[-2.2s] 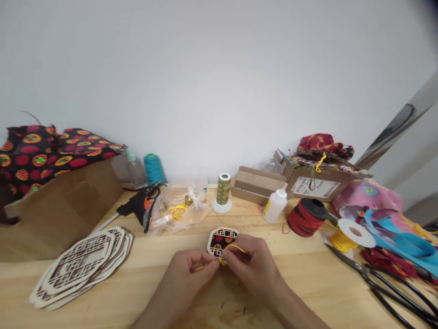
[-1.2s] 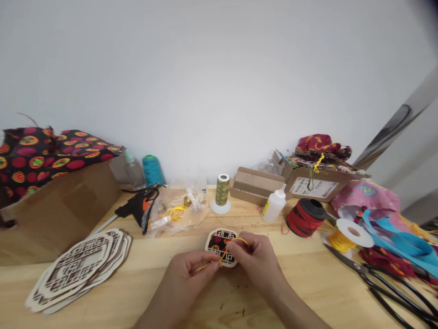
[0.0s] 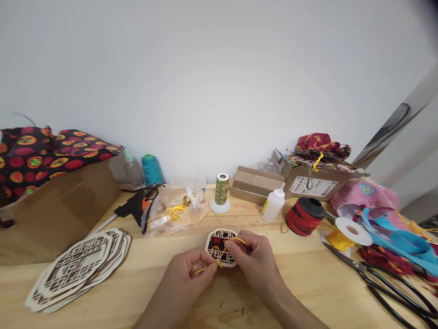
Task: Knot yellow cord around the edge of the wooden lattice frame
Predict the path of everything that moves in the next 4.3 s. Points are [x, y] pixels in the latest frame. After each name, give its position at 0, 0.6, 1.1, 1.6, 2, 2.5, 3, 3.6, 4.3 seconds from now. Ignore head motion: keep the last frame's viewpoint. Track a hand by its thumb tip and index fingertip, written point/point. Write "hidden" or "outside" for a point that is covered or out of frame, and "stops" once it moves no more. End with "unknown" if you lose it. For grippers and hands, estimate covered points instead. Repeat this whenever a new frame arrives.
wooden lattice frame with patterned fabric: [222, 248] [220, 249] [221, 244] [221, 243] [221, 244] [219, 252] [219, 257] [220, 251] [218, 247]
yellow cord: [222, 256] [220, 257] [214, 259] [215, 257] [214, 256] [231, 277] [223, 283] [219, 270] [222, 263]
left hand: [218, 261]/[217, 272] [217, 267]/[216, 274] [219, 261]/[221, 272] [214, 256]/[216, 259] [218, 263]/[213, 251] [221, 271]/[216, 260] [219, 274]/[219, 268] [219, 271]/[222, 280] [218, 263]/[225, 262]
right hand: [230, 243]/[237, 258] [236, 246]/[223, 249] [220, 269]/[208, 263] [220, 266]/[216, 271] [218, 266]/[214, 278] unknown

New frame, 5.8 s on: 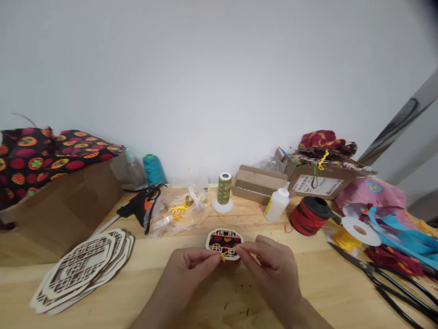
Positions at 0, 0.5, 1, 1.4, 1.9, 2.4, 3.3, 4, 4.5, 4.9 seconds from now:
yellow cord: [224, 256] [224, 257] [230, 259] [226, 260] [224, 258] [225, 262] [228, 265] [229, 264] [242, 249] [223, 265]
left hand: [223, 255]/[228, 253] [223, 260]/[229, 253] [229, 265]/[236, 257] [224, 261]/[228, 254] [224, 259]/[225, 266] [223, 263]/[221, 272] [231, 272]/[235, 281] [231, 271]/[236, 298] [229, 271]/[232, 281] [227, 269]/[236, 277]
right hand: [241, 247]/[237, 252] [239, 249]/[234, 252] [243, 249]/[237, 254] [240, 245]/[236, 249] [242, 244]/[238, 250] [238, 249]/[236, 251] [236, 250]/[234, 257] [236, 249]/[234, 255] [245, 235]/[241, 256] [227, 280]/[212, 256]

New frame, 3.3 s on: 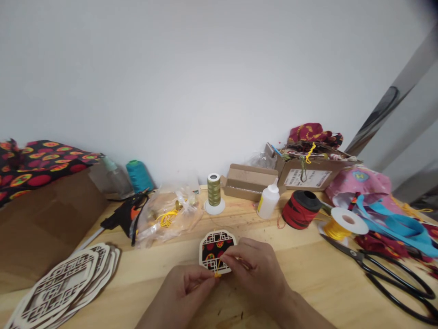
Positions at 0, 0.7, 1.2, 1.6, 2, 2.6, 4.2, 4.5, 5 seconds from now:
yellow cord: [218, 271] [220, 270] [232, 253] [213, 271] [209, 282] [221, 259] [217, 267] [216, 265] [217, 263]
left hand: [221, 278]/[228, 286] [221, 277]/[228, 305] [220, 277]/[224, 287] [217, 275]/[227, 283] [213, 269]/[221, 270] [217, 269]/[222, 286] unknown
right hand: [226, 254]/[225, 262] [226, 254]/[225, 259] [234, 238]/[232, 260] [216, 288]/[202, 263] [221, 326]/outside [227, 268]/[216, 264] [221, 267]/[220, 282] [225, 247]/[221, 268] [228, 242]/[222, 261]

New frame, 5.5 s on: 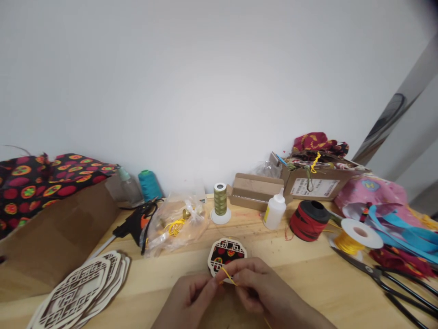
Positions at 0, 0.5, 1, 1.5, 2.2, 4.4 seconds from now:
yellow cord: [227, 274] [227, 267] [227, 267] [222, 273] [219, 278] [231, 306]
left hand: [223, 275]/[225, 304] [219, 274]/[221, 297] [220, 274]/[224, 296] [221, 284]/[231, 284] [221, 277]/[222, 302] [220, 287]/[219, 289]
right hand: [235, 279]/[216, 278] [234, 272]/[219, 269] [234, 271]/[220, 267] [228, 279]/[217, 272] [227, 283]/[218, 289] unknown

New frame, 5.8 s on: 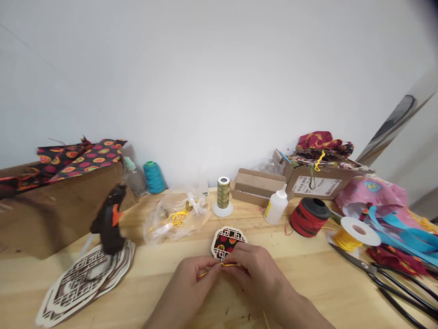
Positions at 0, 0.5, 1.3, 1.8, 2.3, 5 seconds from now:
yellow cord: [225, 265] [226, 257] [231, 250] [235, 251] stops
left hand: [225, 264]/[234, 261] [223, 259]/[228, 254] [223, 263]/[229, 255] [228, 265]/[235, 253] [230, 267]/[233, 254] [227, 264]/[234, 264]
right hand: [228, 264]/[223, 268] [231, 246]/[227, 257] [240, 236]/[233, 246] [245, 235]/[239, 244] [243, 232]/[239, 240] [240, 234]/[235, 244]

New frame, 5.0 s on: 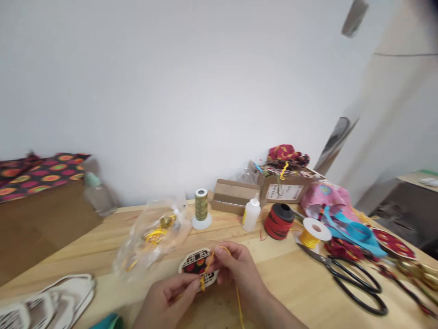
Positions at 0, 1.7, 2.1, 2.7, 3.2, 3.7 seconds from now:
wooden lattice frame with patterned fabric: [199, 268] [194, 276] [195, 270] [195, 270] [191, 266] [200, 268]
yellow cord: [210, 262] [209, 272] [209, 264] [212, 261] stops
left hand: [203, 281]/[210, 280] [197, 285]/[206, 288] [199, 279]/[206, 285] [199, 282]/[206, 273] [197, 277]/[200, 281] [202, 282]/[207, 285]
right hand: [215, 247]/[210, 258] [209, 258]/[210, 258] [215, 247]/[213, 254] stops

